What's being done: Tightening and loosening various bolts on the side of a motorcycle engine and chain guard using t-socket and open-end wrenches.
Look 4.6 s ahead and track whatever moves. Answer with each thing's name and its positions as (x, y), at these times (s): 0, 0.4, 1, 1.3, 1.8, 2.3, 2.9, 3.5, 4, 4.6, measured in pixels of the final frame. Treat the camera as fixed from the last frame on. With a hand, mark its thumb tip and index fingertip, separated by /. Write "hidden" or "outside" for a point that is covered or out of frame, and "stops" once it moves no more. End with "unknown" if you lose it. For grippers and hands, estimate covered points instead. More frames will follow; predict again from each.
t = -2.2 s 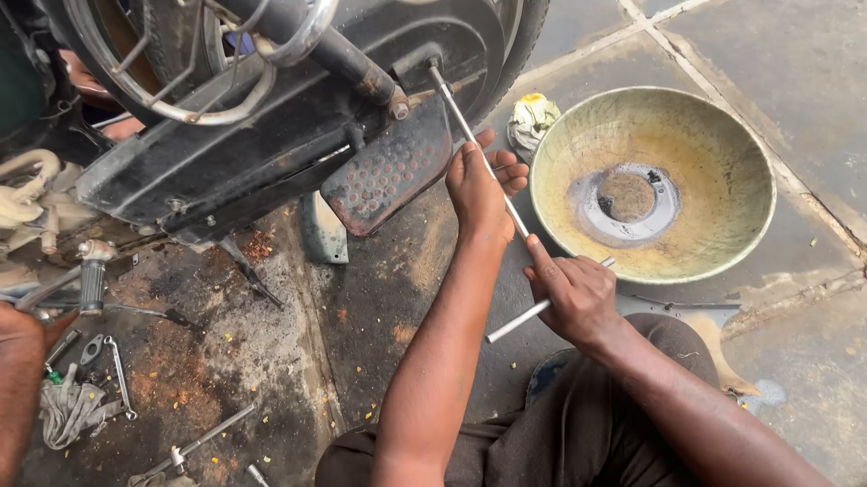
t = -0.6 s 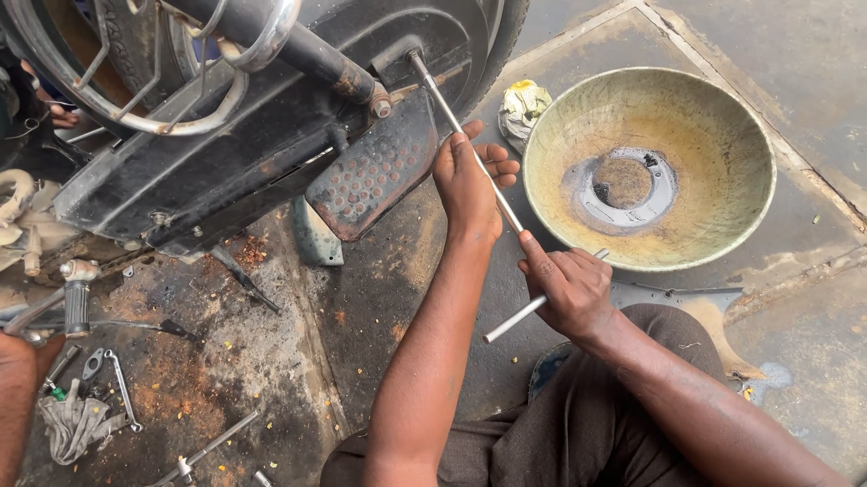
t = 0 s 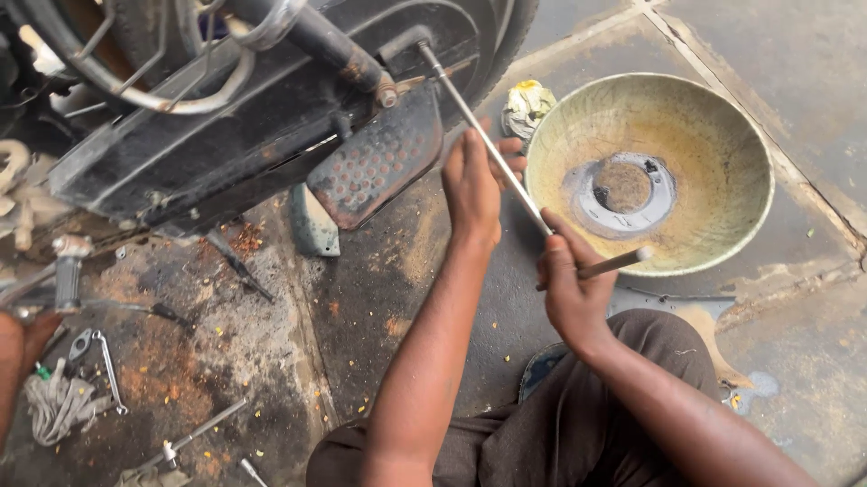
silver T-socket wrench: (507, 170) (407, 279) (288, 409) (316, 400) (273, 379) stops
blue-handled T-socket wrench: hidden outside outside outside outside (563, 236) (475, 160) (473, 160) (479, 157) (466, 158)
left hand: (464, 141)/(486, 129) (394, 404)/(377, 383) outside outside outside (460, 322)/(448, 269) (442, 75)/(452, 68) (443, 87)/(450, 79) (441, 87)/(450, 79) (429, 250)/(429, 217)
right hand: (549, 245)/(542, 219) (615, 248)/(615, 257) (349, 399)/(308, 406) (366, 394)/(335, 391) outside (599, 386)/(606, 342) (516, 259)/(503, 211) (509, 259)/(491, 217) (511, 256)/(493, 218) (520, 206)/(506, 189)

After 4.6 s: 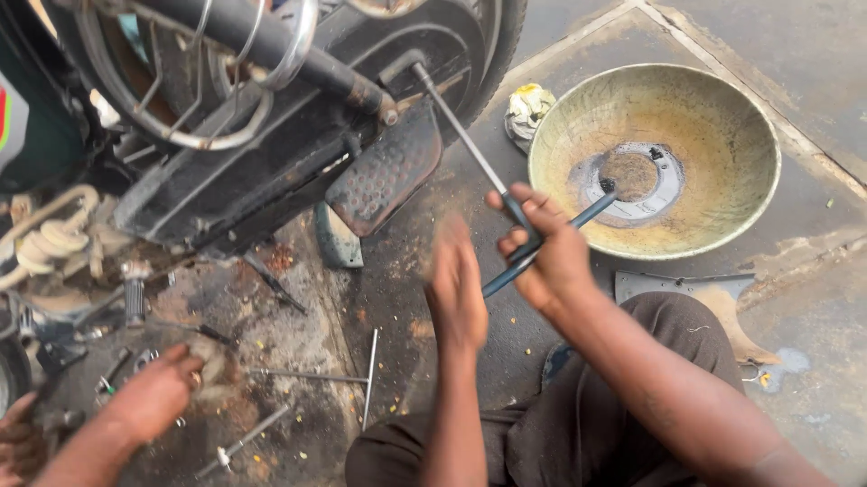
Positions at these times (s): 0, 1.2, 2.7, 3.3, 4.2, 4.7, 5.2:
blue-handled T-socket wrench: (485, 166) (446, 191) (457, 184) (493, 198) (473, 189) (464, 174) (482, 185)
left hand: (457, 238)/(456, 215) (579, 207)/(559, 208) (496, 281)/(489, 249) (495, 297)/(485, 305) (457, 263)/(463, 224) (538, 233)/(521, 218) (485, 198)/(482, 192)
right hand: (532, 200)/(520, 187) (455, 272)/(461, 243) (483, 267)/(490, 248) (561, 294)/(672, 243) (509, 229)/(479, 285) (487, 288)/(489, 271) (515, 253)/(479, 281)

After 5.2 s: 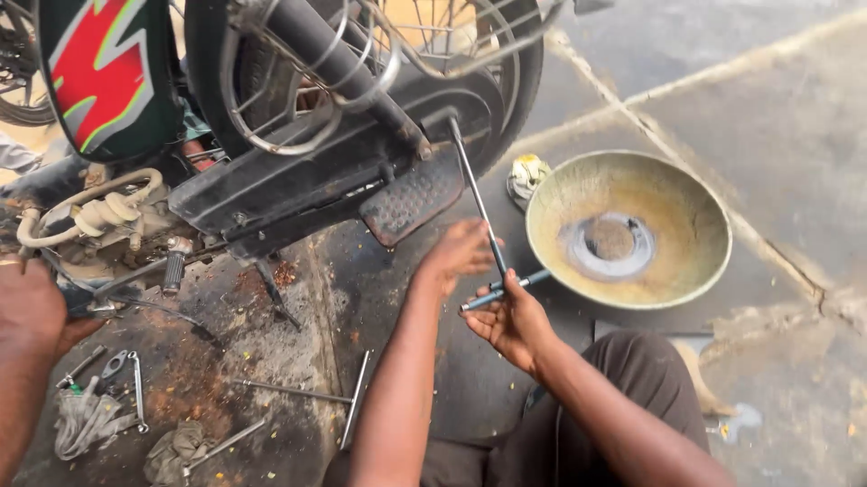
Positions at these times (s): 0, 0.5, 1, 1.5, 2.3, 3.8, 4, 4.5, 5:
blue-handled T-socket wrench: (482, 210) (476, 193) (481, 207) (494, 202) (479, 198) (469, 192) (472, 197) (484, 206) (544, 226)
left hand: (484, 220)/(482, 217) (485, 197)/(503, 210) (488, 204)/(501, 215) (494, 213)/(511, 224) (479, 194)/(503, 206) (477, 191)/(493, 197) (478, 196)/(497, 203) (487, 208)/(504, 219) (575, 258)/(528, 219)
right hand: (511, 270)/(478, 294) (510, 274)/(524, 241) (512, 317)/(521, 300) (515, 261)/(516, 231) (530, 264)/(514, 225) (515, 281)/(510, 252) (526, 276)/(536, 283) (514, 306)/(521, 297) (563, 318)/(566, 304)

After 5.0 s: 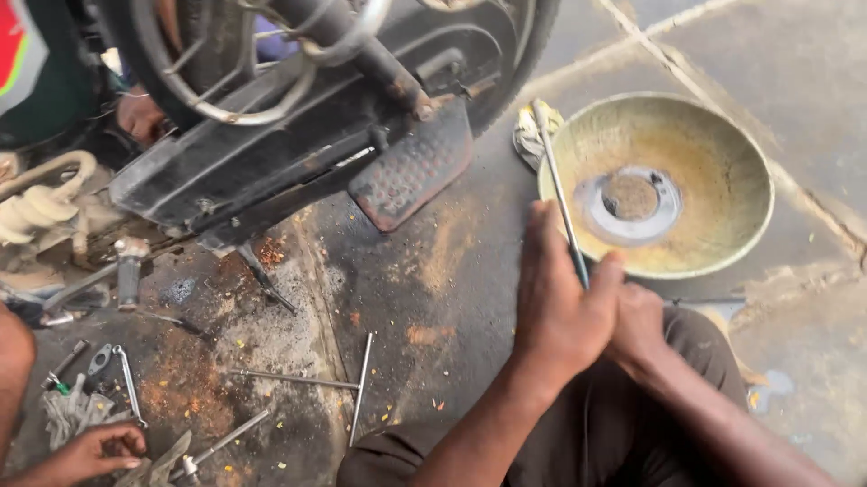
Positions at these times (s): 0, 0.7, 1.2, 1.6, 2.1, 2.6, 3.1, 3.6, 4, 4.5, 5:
blue-handled T-socket wrench: (562, 206) (530, 214) (523, 205) (523, 203) (522, 201) (519, 200) (508, 209) (504, 226) (529, 196) (536, 210) (534, 211)
left hand: (607, 252)/(546, 202) (506, 178)/(521, 174) (500, 168)/(515, 166) (497, 168)/(515, 166) (497, 166)/(517, 162) (495, 166)/(514, 160) (264, 316)/(265, 295) (260, 364)/(248, 360) (368, 353)/(360, 343) (565, 284)/(568, 268) (558, 302)/(548, 287)
right hand: (582, 305)/(585, 289) (543, 291)/(553, 241) (554, 287)/(550, 234) (554, 284)/(548, 234) (554, 283)/(547, 232) (552, 281)/(545, 231) (563, 270)/(551, 225) (579, 258)/(551, 270) (571, 314)/(585, 284) (579, 249)/(540, 261) (551, 302)/(553, 258)

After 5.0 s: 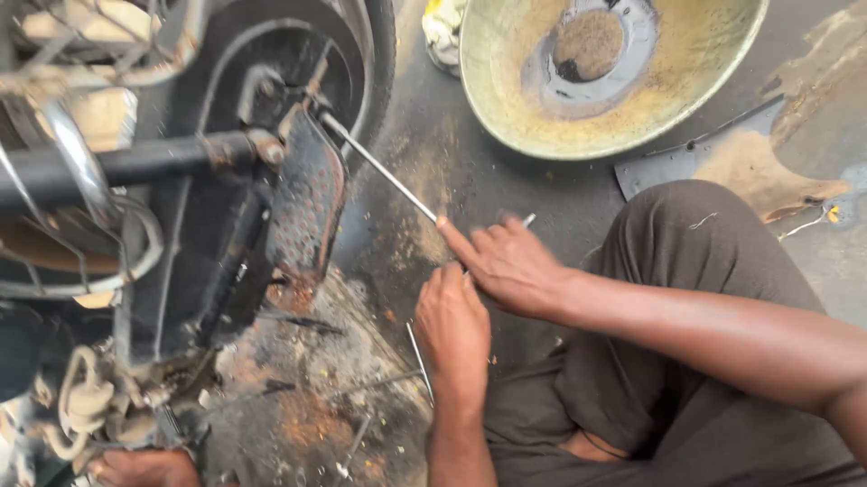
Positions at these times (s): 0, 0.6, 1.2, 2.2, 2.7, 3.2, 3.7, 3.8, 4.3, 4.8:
blue-handled T-socket wrench: (409, 196) (404, 204) (405, 188) (414, 175) (412, 196) (407, 178) (419, 182) (421, 178) (415, 181) (407, 184)
left hand: (465, 276)/(454, 263) (399, 205)/(421, 190) (404, 185)/(430, 188) (401, 186)/(430, 172) (409, 180)/(426, 184) (374, 197)/(417, 168) (410, 174)/(424, 171) (412, 174)/(428, 170) (398, 169)/(419, 172) (396, 178)/(418, 182)
right hand: (470, 271)/(450, 231) (466, 228)/(446, 271) (446, 259)/(436, 219) (468, 209)/(446, 213) (484, 292)/(471, 256) (457, 206)/(430, 192) (500, 323)/(514, 305) (495, 298)/(495, 286) (481, 228)/(479, 247) (465, 253)/(445, 214)

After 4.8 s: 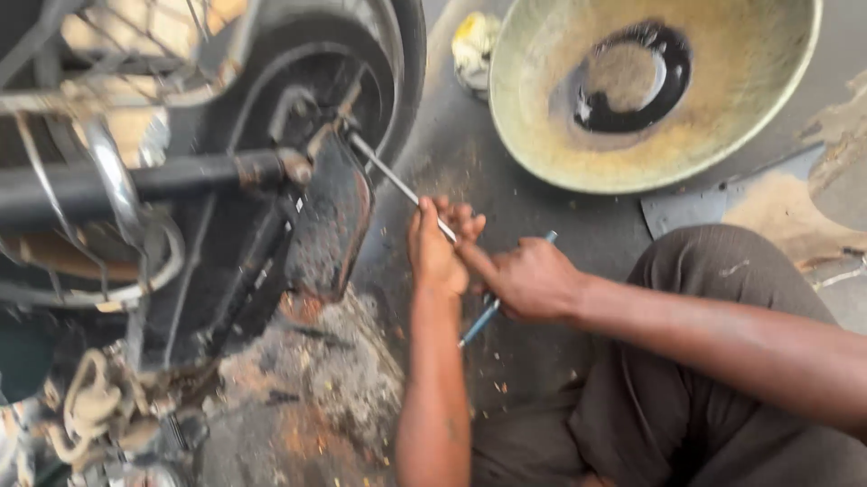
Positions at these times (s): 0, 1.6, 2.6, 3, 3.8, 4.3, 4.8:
blue-handled T-socket wrench: (428, 211) (455, 228) (441, 201) (438, 224) (449, 230) (446, 225) (453, 217)
left hand: (416, 204)/(438, 208) (462, 365)/(470, 303) (625, 231)/(582, 217) (493, 278)/(480, 292) (491, 301)/(429, 284) (427, 208)/(451, 214) (423, 222)/(448, 203)
right hand: (487, 284)/(466, 242) (540, 232)/(493, 259) (495, 246)/(471, 230) (498, 256)/(475, 275) (493, 270)/(478, 294) (513, 328)/(551, 324) (475, 281)/(477, 225)

